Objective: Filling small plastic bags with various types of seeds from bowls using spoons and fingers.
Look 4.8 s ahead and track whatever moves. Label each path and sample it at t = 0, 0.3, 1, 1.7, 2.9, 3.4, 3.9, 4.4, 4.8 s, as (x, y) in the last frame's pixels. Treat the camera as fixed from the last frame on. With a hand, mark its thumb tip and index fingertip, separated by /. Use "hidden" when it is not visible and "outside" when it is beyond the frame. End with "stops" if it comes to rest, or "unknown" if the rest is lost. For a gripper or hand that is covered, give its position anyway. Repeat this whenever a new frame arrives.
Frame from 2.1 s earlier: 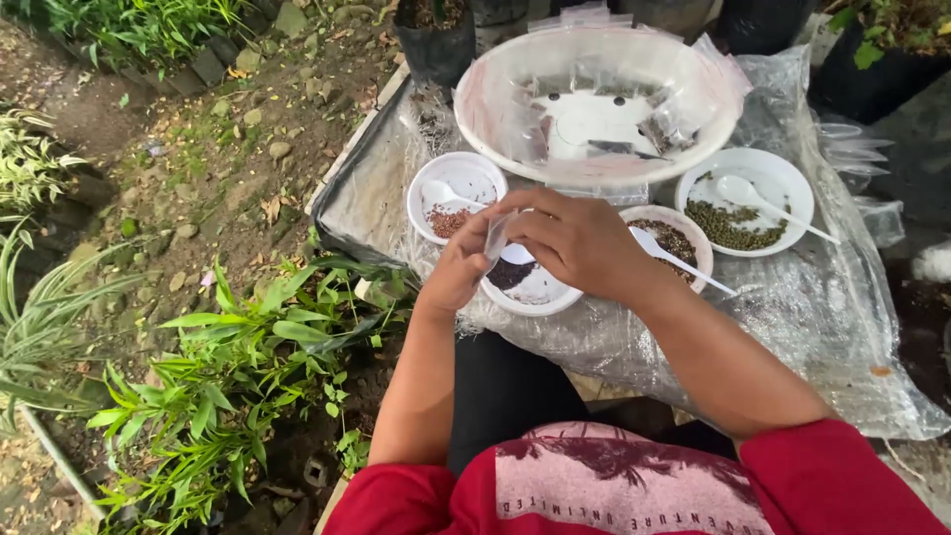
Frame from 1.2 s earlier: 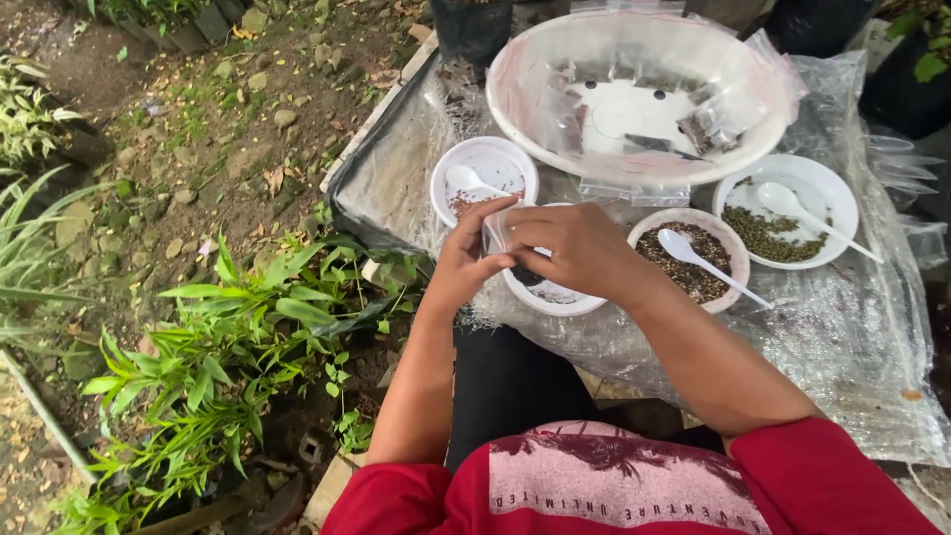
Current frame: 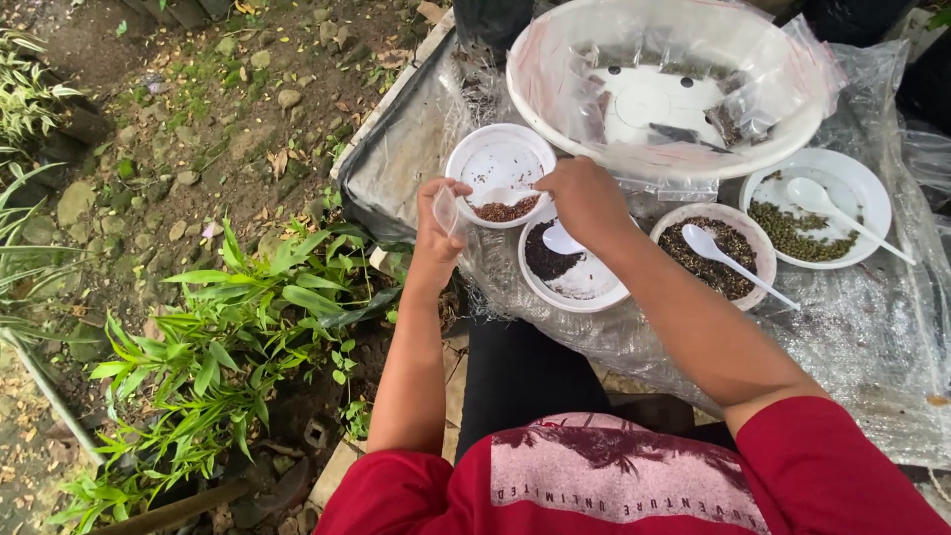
white plastic spoon: (508, 192) (531, 177) (538, 147) (532, 149) hidden hidden hidden hidden (534, 180)
small clear zip bag: (447, 214) (465, 184) (496, 162) (499, 162) (508, 155) (531, 154) (546, 172) (535, 197) (606, 79)
left hand: (461, 238)/(451, 182) (498, 190)/(466, 161) (540, 157)/(481, 141) (538, 155)/(483, 140) (537, 208)/(520, 176) (542, 190)/(532, 171) (530, 182)/(533, 176) (530, 181)/(534, 179) (480, 155)/(467, 137)
right hand: (549, 187)/(547, 199) (569, 179)/(561, 180) (574, 157)/(564, 156) (567, 159)/(556, 150) (535, 181)/(541, 168) (548, 183)/(551, 170) (542, 183)/(545, 178) (540, 186)/(537, 174) (620, 66)/(613, 50)

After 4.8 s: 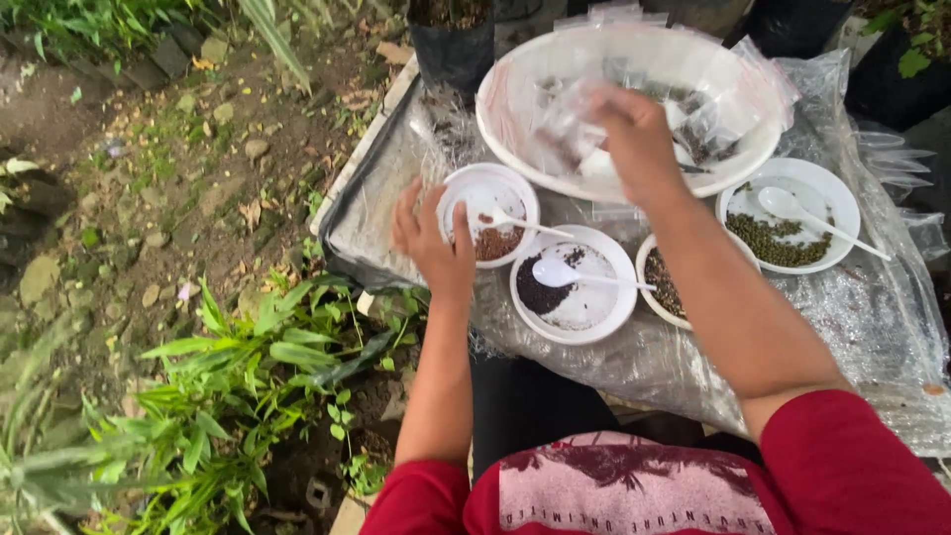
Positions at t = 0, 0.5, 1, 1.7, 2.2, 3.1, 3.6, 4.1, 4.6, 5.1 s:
small clear zip bag: (572, 119) (548, 112) (552, 114) stops
small clear zip bag: hidden hidden hidden (471, 192) (473, 216) (485, 214) (489, 217) (484, 204) (477, 212) (480, 211)
left hand: (459, 203)/(443, 186) (472, 228)/(457, 203) (475, 220)/(456, 199) (505, 234)/(450, 196) (498, 223)/(457, 194) (505, 228)/(469, 192) (513, 229)/(472, 186) (513, 217)/(461, 183) stops
right hand: (585, 107)/(575, 92) (541, 107)/(537, 105) (475, 141)/(489, 109) (478, 182)/(482, 183) (485, 211)/(490, 212) (497, 208)/(494, 206) (504, 212)/(494, 201) (509, 193)/(510, 186) (496, 200)/(493, 191) (488, 201)/(482, 189)

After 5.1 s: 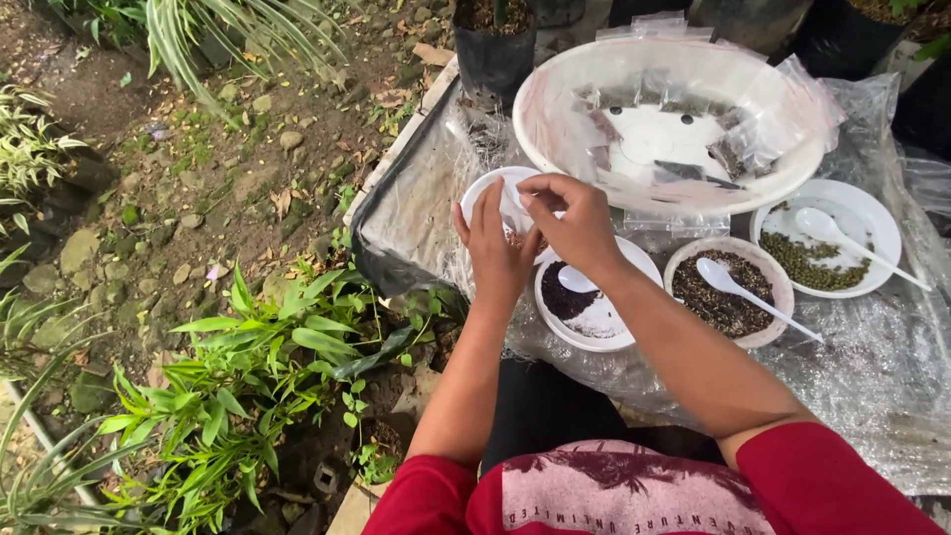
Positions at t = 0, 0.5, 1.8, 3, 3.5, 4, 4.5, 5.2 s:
white plastic spoon: hidden hidden hidden (530, 225) (533, 229) (550, 184) (545, 173) hidden
small clear zip bag: (514, 208) (520, 205) (526, 207) (478, 214) (482, 221) (495, 212) (497, 206) (519, 202)
left hand: (541, 218)/(500, 181) (542, 215)/(506, 182) (534, 222)/(519, 167) (498, 207)/(468, 183) (494, 216)/(466, 187) (529, 217)/(481, 188) (528, 205)/(479, 179) (550, 233)/(488, 172)
right hand: (524, 198)/(518, 186) (520, 206)/(511, 184) (528, 209)/(522, 190) (545, 230)/(539, 227) (548, 227)/(541, 225) (573, 185)/(558, 178) (570, 181)/(554, 172) (536, 205)/(531, 201)

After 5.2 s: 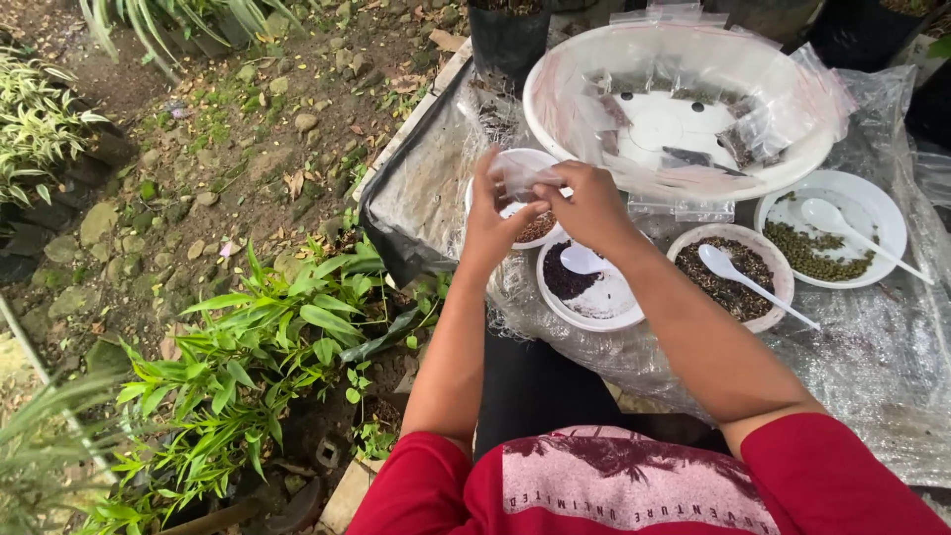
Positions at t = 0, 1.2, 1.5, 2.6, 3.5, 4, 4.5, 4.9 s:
small clear zip bag: (523, 181) (546, 224) (583, 169) (583, 113) hidden hidden hidden hidden
small clear zip bag: hidden hidden hidden hidden hidden (539, 107) (501, 176) (501, 189)
left hand: (552, 212)/(494, 150) (518, 209)/(530, 209) (508, 192)/(509, 191) (492, 191)/(492, 164) (500, 199)/(496, 171) (502, 200)/(495, 172) (536, 214)/(479, 163) (528, 203)/(478, 164)
right hand: (540, 185)/(536, 181) (548, 222)/(536, 200) (582, 165)/(574, 159) (553, 88)/(582, 97) (532, 121)/(541, 105) (541, 106)/(542, 107) (519, 171)/(523, 176) (520, 185)/(527, 193)

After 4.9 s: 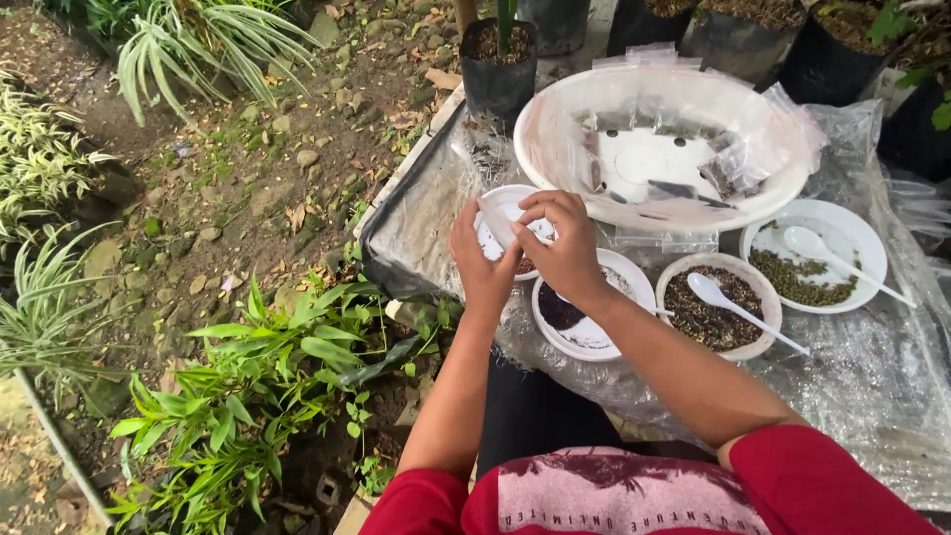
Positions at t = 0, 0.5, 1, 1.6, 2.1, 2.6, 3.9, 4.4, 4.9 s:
white plastic spoon: hidden hidden hidden hidden (533, 237) (549, 228) (554, 223) (539, 219) (540, 229)
small clear zip bag: (498, 224) (510, 225) (523, 234) (518, 242) (473, 232) (452, 245) (484, 235) (506, 234) (496, 226)
left hand: (523, 237)/(475, 201) (540, 240)/(490, 198) (544, 248)/(516, 204) (542, 253)/(514, 209) (450, 225)/(462, 196) (408, 239)/(452, 208) (503, 245)/(479, 208) (540, 237)/(489, 200) (520, 230)/(472, 202)
right hand: (515, 221)/(522, 229) (532, 214)/(532, 216) (539, 236)/(523, 224) (531, 238)/(514, 229) (547, 249)/(537, 240) (572, 234)/(558, 230) (580, 225)/(569, 222) (564, 226)/(551, 217) (553, 236)/(544, 223)

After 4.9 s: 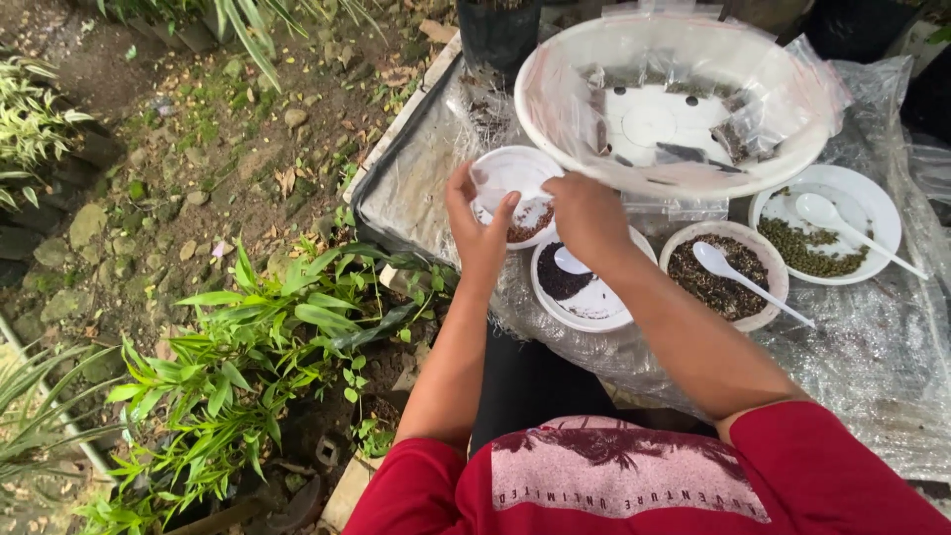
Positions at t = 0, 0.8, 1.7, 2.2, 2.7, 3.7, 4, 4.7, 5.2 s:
white plastic spoon: (541, 193) hidden (527, 196) (527, 196) (527, 196) hidden hidden (522, 198) (515, 213)
small clear zip bag: (495, 190) (543, 171) (599, 130) (595, 134) hidden hidden hidden hidden hidden
small clear zip bag: hidden hidden hidden hidden hidden (485, 184) (487, 187) (447, 185) (450, 193)
left hand: (520, 195)/(469, 163) (536, 211)/(531, 198) (484, 188)/(475, 174) (492, 195)/(482, 176) (499, 199)/(486, 179) (517, 195)/(457, 159) (516, 193)/(458, 159) (462, 179)/(439, 151) (457, 187)/(447, 167)
right hand: (555, 201)/(545, 187) (541, 188)/(546, 180) (611, 122)/(602, 121) (609, 128)/(604, 118) (528, 125)/(527, 101) (506, 170)/(508, 174) (507, 179)/(509, 185) (543, 212)/(532, 207) (539, 209)/(531, 210)

